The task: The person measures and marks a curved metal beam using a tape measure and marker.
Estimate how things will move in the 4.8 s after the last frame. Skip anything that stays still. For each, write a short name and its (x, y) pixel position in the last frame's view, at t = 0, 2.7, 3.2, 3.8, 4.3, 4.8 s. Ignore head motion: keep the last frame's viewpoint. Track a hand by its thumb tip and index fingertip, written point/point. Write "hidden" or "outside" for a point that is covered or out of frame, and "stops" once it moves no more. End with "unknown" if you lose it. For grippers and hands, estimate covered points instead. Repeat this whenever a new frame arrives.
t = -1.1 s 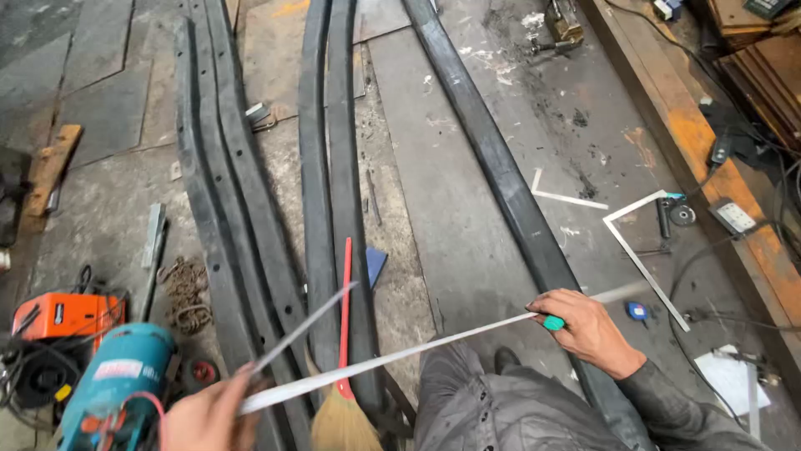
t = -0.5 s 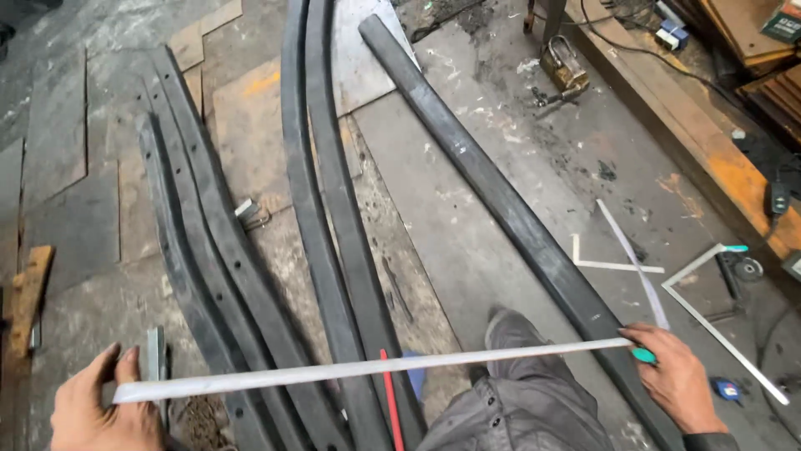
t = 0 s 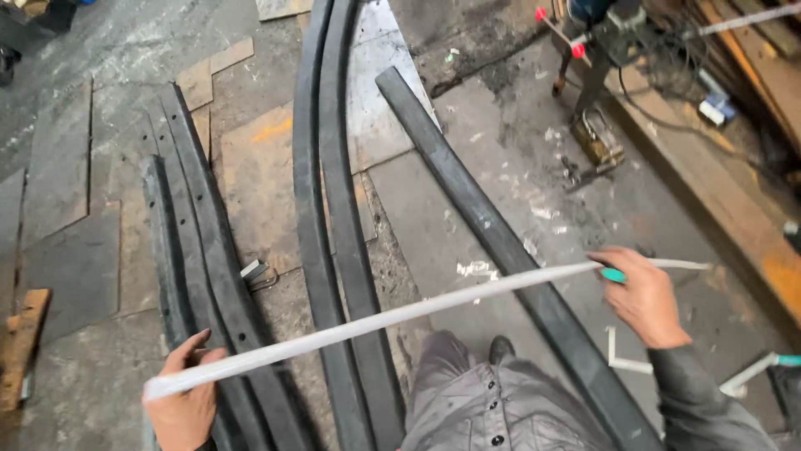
white measuring tape strip: (419, 308) (377, 61) (428, 131) (465, 182) (467, 199) (462, 195)
green marker pen: (612, 274) hidden hidden (528, 222) (516, 244) (525, 272)
left hand: (219, 353)/(205, 335) (320, 7)/outside (388, 210)/(386, 211) (451, 206)/(446, 209) (487, 222)/(489, 219) (480, 216)/(479, 214)

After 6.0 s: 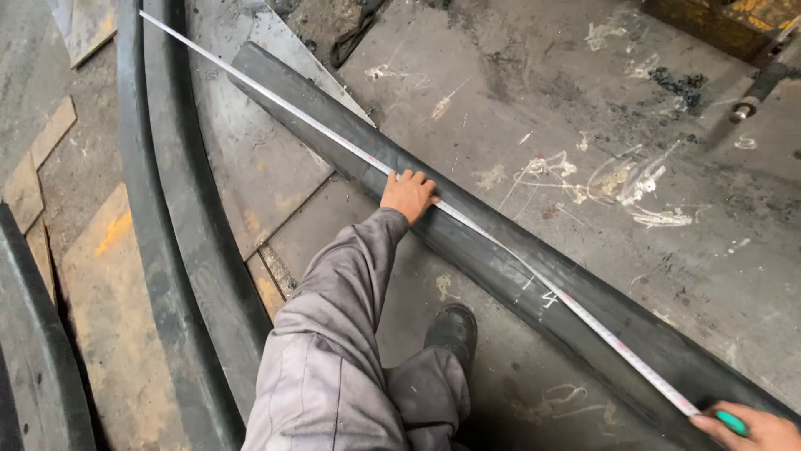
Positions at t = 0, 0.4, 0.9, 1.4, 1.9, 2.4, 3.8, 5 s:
white measuring tape strip: (444, 208) (462, 224) (480, 229) (471, 225) (586, 323) (706, 388) outside outside
green marker pen: (731, 422) (652, 355) (756, 418) (665, 384) (737, 430) outside outside outside
left hand: (438, 199)/(430, 190) (530, 279)/(534, 265) (470, 218)/(469, 211) (441, 206)/(442, 187) (508, 275)/(513, 265) (626, 332)/(621, 321) outside outside
right hand: (697, 423)/(708, 425) (625, 354)/(633, 357) (718, 407)/(720, 409) (661, 393)/(671, 361) (746, 439)/(749, 427) outside outside outside

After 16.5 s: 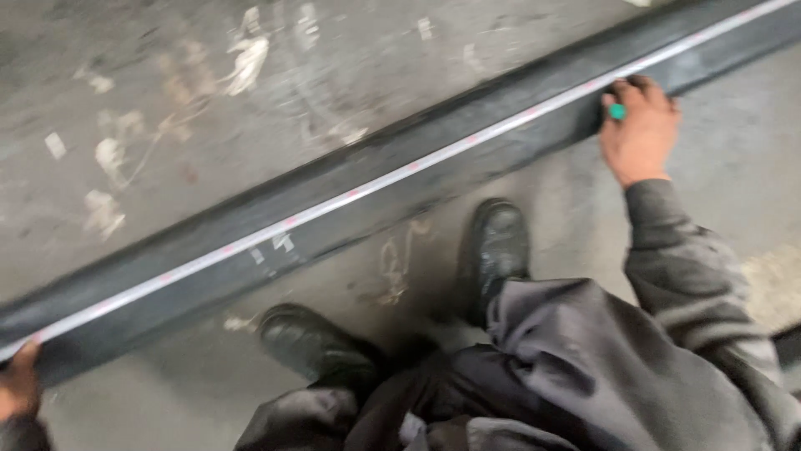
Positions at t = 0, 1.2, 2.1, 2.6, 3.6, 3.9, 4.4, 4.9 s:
white measuring tape strip: (350, 197) (173, 284) (345, 208) (346, 214) (304, 228) (307, 225) (304, 225) (361, 196)
green marker pen: (617, 111) (428, 178) (486, 228) (464, 177) (501, 128) (501, 127) (500, 122) (505, 113)
right hand: (610, 102)/(614, 88) (398, 199)/(403, 177) (463, 238)/(456, 206) (446, 185)/(448, 167) (476, 149)/(482, 127) (476, 148)/(481, 124) (477, 147)/(480, 122) (487, 146)/(486, 121)

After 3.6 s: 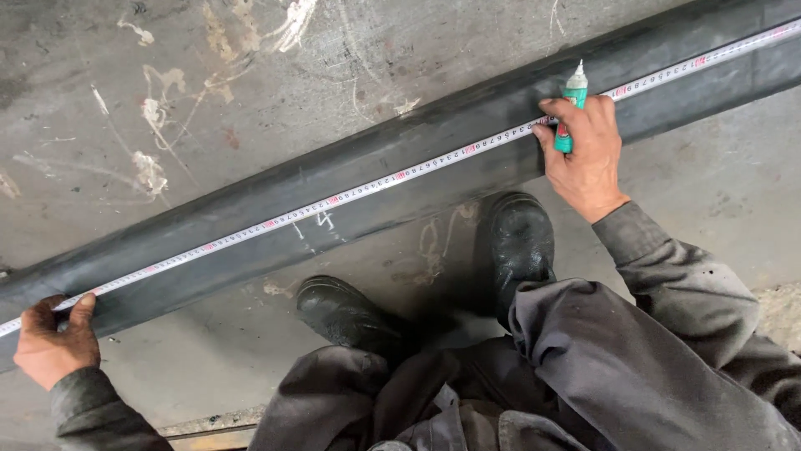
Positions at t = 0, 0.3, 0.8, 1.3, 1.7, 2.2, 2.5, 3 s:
white measuring tape strip: (338, 199) (342, 197) (339, 197) (402, 177) (490, 147) (496, 141) stops
green marker pen: (571, 108) (572, 106) (571, 101) (579, 90) (573, 96) stops
left hand: (91, 312)/(63, 315) (91, 313)/(62, 314) (95, 309)/(56, 309) (311, 210)/(291, 189) (438, 175)/(424, 162) (436, 169)/(423, 157) (438, 169)/(426, 159) (433, 168)/(420, 157)
right hand: (536, 130)/(549, 105) (536, 129)/(549, 102) (538, 128)/(547, 100) (551, 128)/(555, 99) (552, 127)/(557, 96) stops

